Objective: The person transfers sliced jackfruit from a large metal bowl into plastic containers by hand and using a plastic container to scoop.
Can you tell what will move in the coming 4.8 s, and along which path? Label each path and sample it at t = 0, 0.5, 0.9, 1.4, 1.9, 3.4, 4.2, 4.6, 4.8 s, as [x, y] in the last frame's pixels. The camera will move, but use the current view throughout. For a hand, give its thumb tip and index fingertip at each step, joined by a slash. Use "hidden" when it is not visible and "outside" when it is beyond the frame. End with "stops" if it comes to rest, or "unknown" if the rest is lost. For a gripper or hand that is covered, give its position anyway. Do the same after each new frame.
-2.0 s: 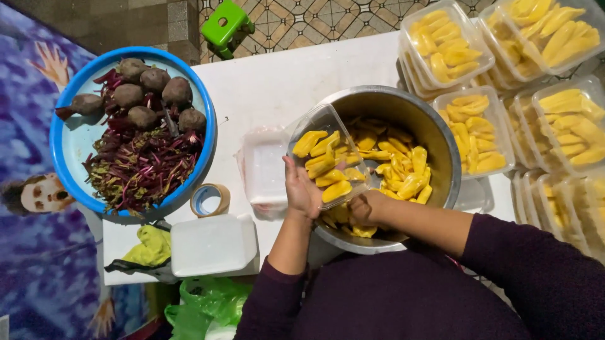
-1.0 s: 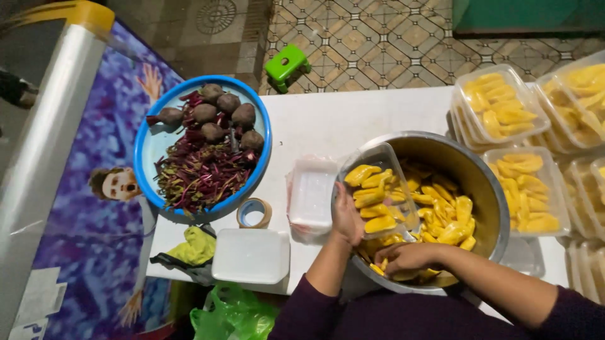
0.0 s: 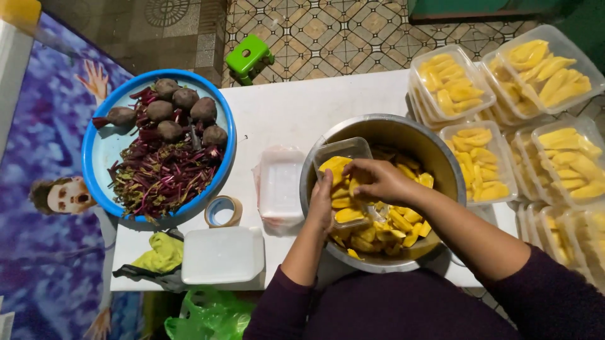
clear plastic container: [346, 183] [348, 184] [349, 183] [349, 183] [352, 186] [360, 194] stops
yellow jackfruit slice: hidden hidden hidden [424, 181] [380, 154] hidden hidden hidden hidden
left hand: [328, 169]/[339, 168] [328, 167]/[343, 169] [329, 167]/[339, 168] [324, 166]/[344, 167] [332, 167]/[343, 166] [340, 171]/[355, 171] [336, 168]/[352, 170] stops
right hand: [353, 194]/[344, 173] [361, 205]/[355, 192] [367, 176]/[366, 169] [414, 220]/[406, 193] [384, 165]/[367, 147] [367, 166]/[353, 163] [371, 193]/[369, 175] [369, 199]/[382, 190] [373, 200]/[379, 188]

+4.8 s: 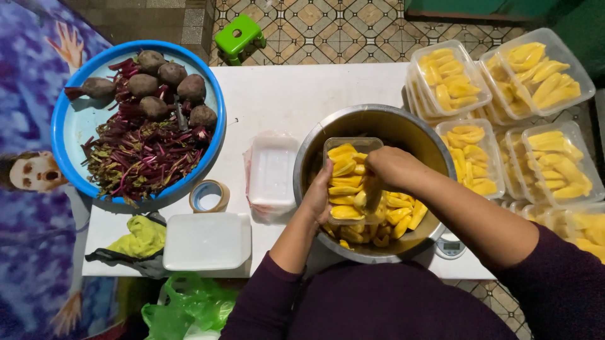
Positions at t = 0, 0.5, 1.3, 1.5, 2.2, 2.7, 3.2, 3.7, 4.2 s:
yellow jackfruit slice: hidden hidden hidden hidden [399, 178] [372, 150] [357, 153] hidden hidden
left hand: [332, 155]/[351, 157] [329, 153]/[358, 160] [335, 155]/[359, 159] [324, 155]/[350, 157] [334, 158]/[346, 158] [338, 159]/[350, 159] [337, 157]/[351, 158] [330, 157]/[352, 157] [322, 164]/[347, 161]
right hand: [369, 189]/[375, 177] [363, 167]/[356, 160] [350, 188]/[336, 168] [385, 148]/[389, 148] [399, 177]/[393, 163] [378, 154]/[361, 144] [366, 164]/[353, 144] [366, 160]/[359, 151] [387, 164]/[378, 156]

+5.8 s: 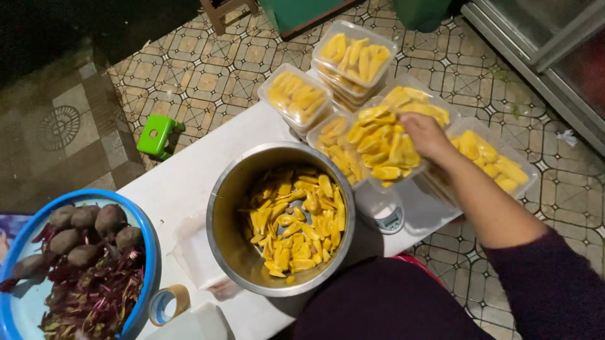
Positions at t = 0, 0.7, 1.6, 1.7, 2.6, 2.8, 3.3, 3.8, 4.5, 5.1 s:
clear plastic container: [385, 144] [352, 141] stops
clear plastic lid: hidden [361, 131] [356, 141] [355, 140] [352, 144] [351, 141] stops
left hand: [89, 313]/[91, 307] [343, 98]/[336, 102] [332, 112]/[335, 104] [335, 108]/[335, 104] [325, 114]/[315, 122] [325, 112]/[315, 111] [375, 183]/[340, 122] [372, 184]/[340, 126] [314, 161]/[276, 145] [200, 271]/[196, 264]
right hand: [400, 118]/[395, 117] [379, 137]/[376, 123] [380, 139]/[375, 121] [382, 138]/[377, 122] [381, 145]/[378, 136] [379, 141]/[375, 130] [379, 139]/[372, 125] [346, 128]/[336, 107] [367, 109]/[360, 106] [305, 166]/[292, 161]

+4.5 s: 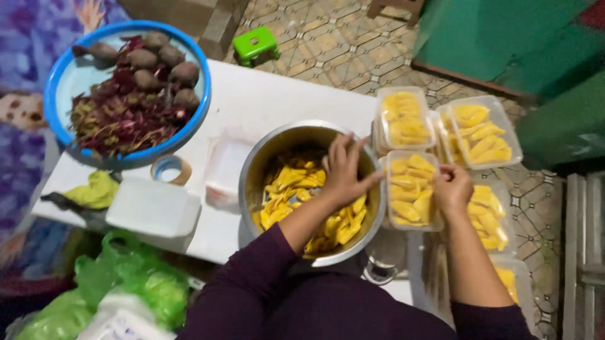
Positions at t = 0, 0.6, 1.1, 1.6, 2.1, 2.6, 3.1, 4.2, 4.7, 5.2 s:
clear plastic container: [230, 170] [236, 160] [236, 159] [200, 141] [283, 151] [281, 156] [278, 151] [297, 175] [295, 176] [283, 160]
handful of yellow jackfruit slices: hidden hidden hidden hidden hidden hidden hidden [289, 171] [282, 180] [283, 154]
left hand: [383, 178]/[367, 139] [213, 170]/[214, 163] [212, 157]/[211, 160] [175, 140]/[196, 143] [255, 144]/[277, 153] [250, 151]/[276, 155] [250, 147]/[274, 152] [269, 152]/[294, 169] [263, 149]/[290, 168] [250, 143]/[283, 156]
right hand: [443, 177]/[440, 170] [367, 174]/[363, 162] [324, 188]/[323, 173] [297, 194]/[294, 185] [267, 190]/[260, 157] [282, 208]/[291, 197] [271, 236]/[286, 234] [291, 178]/[284, 169] [277, 174]/[276, 154] [316, 159]/[306, 143]

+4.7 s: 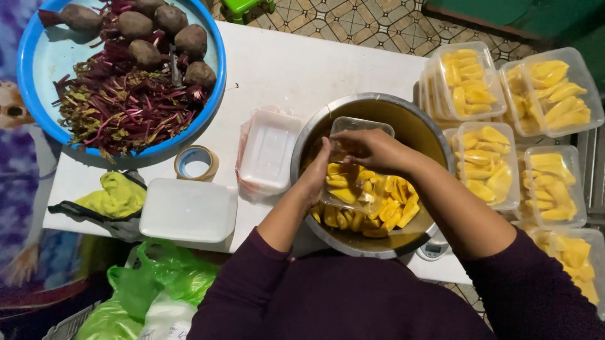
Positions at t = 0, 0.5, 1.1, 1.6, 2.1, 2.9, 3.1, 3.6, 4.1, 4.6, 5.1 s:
clear plastic container: [358, 164] [347, 148] [341, 145] [343, 144] [349, 151] [355, 159] [356, 160] [357, 159] [360, 166] [351, 156] [356, 162]
handful of yellow jackfruit slices: [344, 171] [344, 140] [341, 135] [344, 134] [347, 141] hidden hidden hidden hidden hidden hidden
handful of yellow jackfruit slices: hidden hidden hidden hidden [361, 211] [347, 140] [351, 136] [351, 141] [356, 146] [346, 143] hidden
left hand: [321, 137]/[343, 153] [305, 132]/[341, 141] [298, 129]/[337, 138] [301, 129]/[339, 139] [310, 133]/[339, 142] [327, 132]/[347, 141] [336, 136]/[345, 142] [345, 141]/[345, 142] [356, 149]/[354, 155] [327, 134]/[341, 139] [353, 148]/[348, 144]
right hand: [340, 164]/[332, 140] [388, 145]/[380, 128] [313, 200]/[323, 192] [304, 195]/[314, 198] [369, 223]/[351, 205] [349, 148]/[347, 128] [357, 140]/[354, 125] [364, 154]/[360, 135] [375, 160]/[352, 144] [365, 179]/[368, 176] [366, 159]/[361, 148]

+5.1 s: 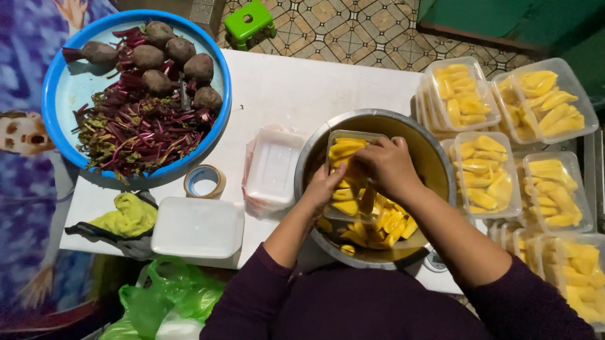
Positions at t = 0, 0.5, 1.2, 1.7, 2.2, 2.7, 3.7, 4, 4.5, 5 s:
clear plastic container: [355, 177] [353, 175] [346, 160] [346, 166] [338, 157] [344, 159] [350, 168] [357, 174] [333, 159] [342, 160]
left hand: [351, 163]/[347, 159] [354, 164]/[345, 159] [321, 144]/[345, 151] [319, 148]/[340, 153] [295, 150]/[324, 140] [319, 151]/[331, 148] [343, 160]/[340, 149] [325, 158]/[343, 156] [296, 149]/[326, 141] [310, 148]/[332, 142]
right hand: [365, 173]/[359, 162] [373, 159]/[376, 154] [316, 224]/[317, 218] [362, 185]/[361, 165] [377, 170]/[374, 169] [365, 204]/[366, 196] [370, 173]/[369, 173] [340, 155]/[344, 152] [359, 210]/[364, 204] [358, 222]/[364, 218]

